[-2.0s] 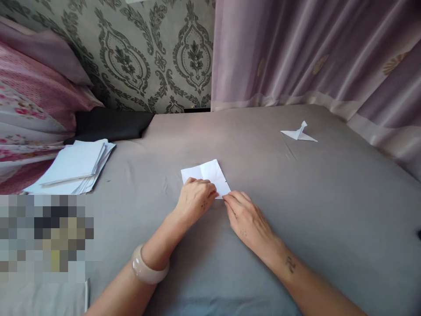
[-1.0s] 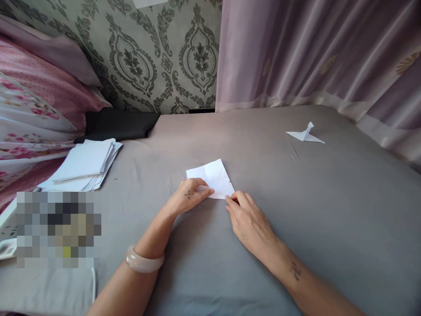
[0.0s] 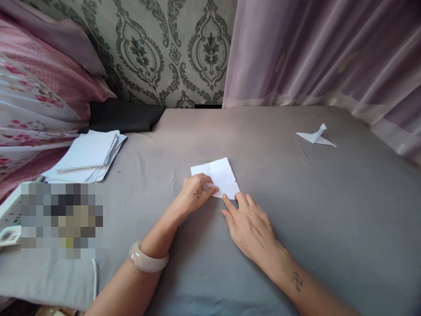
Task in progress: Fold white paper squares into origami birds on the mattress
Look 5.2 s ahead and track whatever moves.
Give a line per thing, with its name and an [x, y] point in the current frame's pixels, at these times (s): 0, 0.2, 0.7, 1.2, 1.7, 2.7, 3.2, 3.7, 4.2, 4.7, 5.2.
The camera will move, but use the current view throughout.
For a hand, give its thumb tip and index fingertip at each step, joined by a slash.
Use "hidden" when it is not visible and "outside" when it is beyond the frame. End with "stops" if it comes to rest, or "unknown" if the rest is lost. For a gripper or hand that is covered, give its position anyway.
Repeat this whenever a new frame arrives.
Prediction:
white paper square: [217, 177] [216, 178] [217, 178] [220, 178] [228, 180] [220, 182] [217, 178] stops
left hand: [217, 188]/[213, 190] [217, 184]/[211, 191] [212, 188]/[214, 190] [217, 189]/[217, 190] [219, 194]/[218, 195] [204, 216]/[204, 213] [202, 209]/[204, 208] [202, 206]/[203, 209] [201, 204]/[200, 211] [194, 210]/[200, 206] [213, 217]/[207, 217]
right hand: [225, 210]/[223, 196] [225, 211]/[222, 196] [224, 212]/[222, 196] [224, 213]/[223, 199] [242, 199]/[235, 195] [221, 205]/[226, 211] [218, 196]/[226, 204] [218, 194]/[223, 199] stops

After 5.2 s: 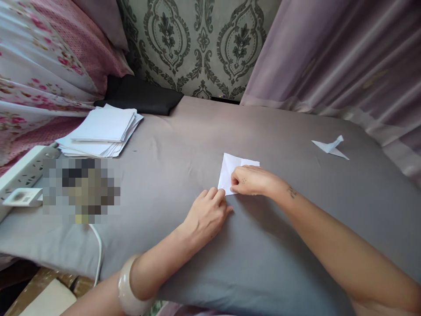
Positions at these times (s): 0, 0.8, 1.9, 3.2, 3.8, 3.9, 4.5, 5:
left hand: [231, 208]/[222, 208] [238, 207]/[231, 206] [239, 206]/[238, 196] [239, 207]/[240, 197] [229, 200]/[227, 200] [227, 197]/[227, 200] [231, 193]/[226, 201] [229, 191]/[225, 200]
right hand: [238, 189]/[239, 193] [239, 185]/[245, 191] [240, 185]/[243, 194] [248, 195]/[240, 192] [246, 198]/[236, 186] [245, 197]/[236, 189] [249, 198]/[238, 191] [248, 210]/[234, 198]

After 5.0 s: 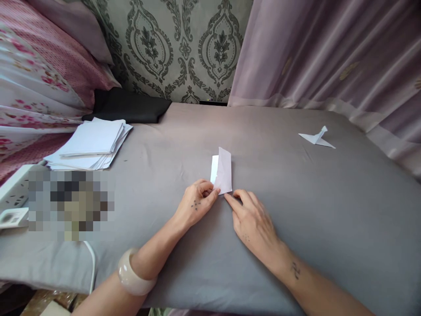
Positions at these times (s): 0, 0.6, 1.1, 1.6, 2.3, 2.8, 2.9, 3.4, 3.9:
left hand: [219, 190]/[216, 199] [218, 190]/[217, 200] [217, 189]/[214, 199] [216, 192]/[215, 198] [208, 199]/[211, 200] [209, 197]/[210, 202] [209, 197]/[210, 202] [198, 199]/[206, 202] [196, 198]/[204, 202]
right hand: [239, 207]/[225, 197] [243, 205]/[232, 192] [240, 203]/[230, 192] [237, 203]/[226, 190] [236, 204]/[224, 191] [238, 206]/[219, 192] [238, 207]/[219, 192] [231, 211]/[216, 194] [222, 214]/[211, 196]

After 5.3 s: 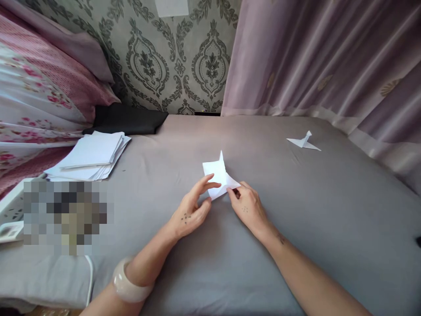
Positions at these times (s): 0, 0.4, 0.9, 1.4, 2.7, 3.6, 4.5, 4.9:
white paper square: [217, 178] [220, 193] [211, 183] [211, 183] stops
left hand: [210, 199]/[214, 176] [203, 203]/[219, 191] [217, 203]/[224, 185] [222, 204]/[223, 203] [224, 196]/[219, 201] [227, 193]/[221, 198] stops
right hand: [230, 189]/[229, 194] [234, 187]/[230, 191] [238, 202]/[227, 201] [240, 204]/[232, 202] [240, 203]/[238, 207] [252, 205]/[241, 205] [254, 216]/[240, 213] [249, 201]/[236, 198]

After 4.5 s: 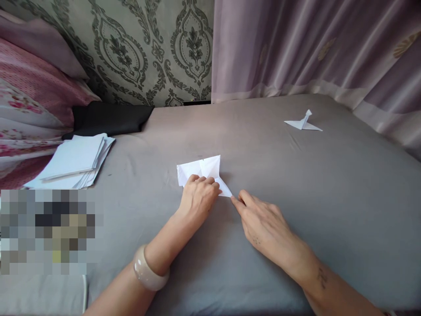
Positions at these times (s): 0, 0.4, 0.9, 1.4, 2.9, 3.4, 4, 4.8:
left hand: [219, 189]/[213, 196] [219, 190]/[213, 197] [205, 191]/[204, 196] [203, 182]/[202, 187] [191, 170]/[193, 183] [192, 171]/[193, 182] [195, 173]/[195, 180] [198, 177]/[198, 184]
right hand: [249, 212]/[234, 209] [242, 197]/[227, 194] [234, 208]/[218, 200] [220, 208]/[218, 198] [218, 207]/[217, 194] [217, 206]/[214, 193] [214, 201]/[213, 189] [210, 208]/[206, 192]

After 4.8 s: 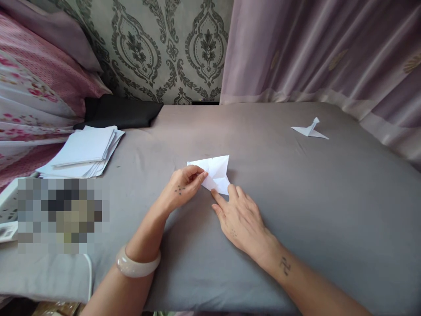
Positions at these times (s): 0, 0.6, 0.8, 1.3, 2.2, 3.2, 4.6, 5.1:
white paper square: [213, 173] [220, 172] [222, 173] [222, 175] stops
left hand: [208, 174]/[206, 181] [224, 182]/[231, 186] [230, 185]/[240, 188] [204, 183]/[211, 181] [214, 196]/[218, 192] [218, 195]/[222, 195] stops
right hand: [217, 205]/[214, 190] [231, 200]/[224, 197] [238, 195]/[231, 191] [238, 193]/[234, 196] [236, 193]/[235, 197] [240, 197]/[237, 192] [241, 196]/[233, 192] [238, 197]/[233, 198]

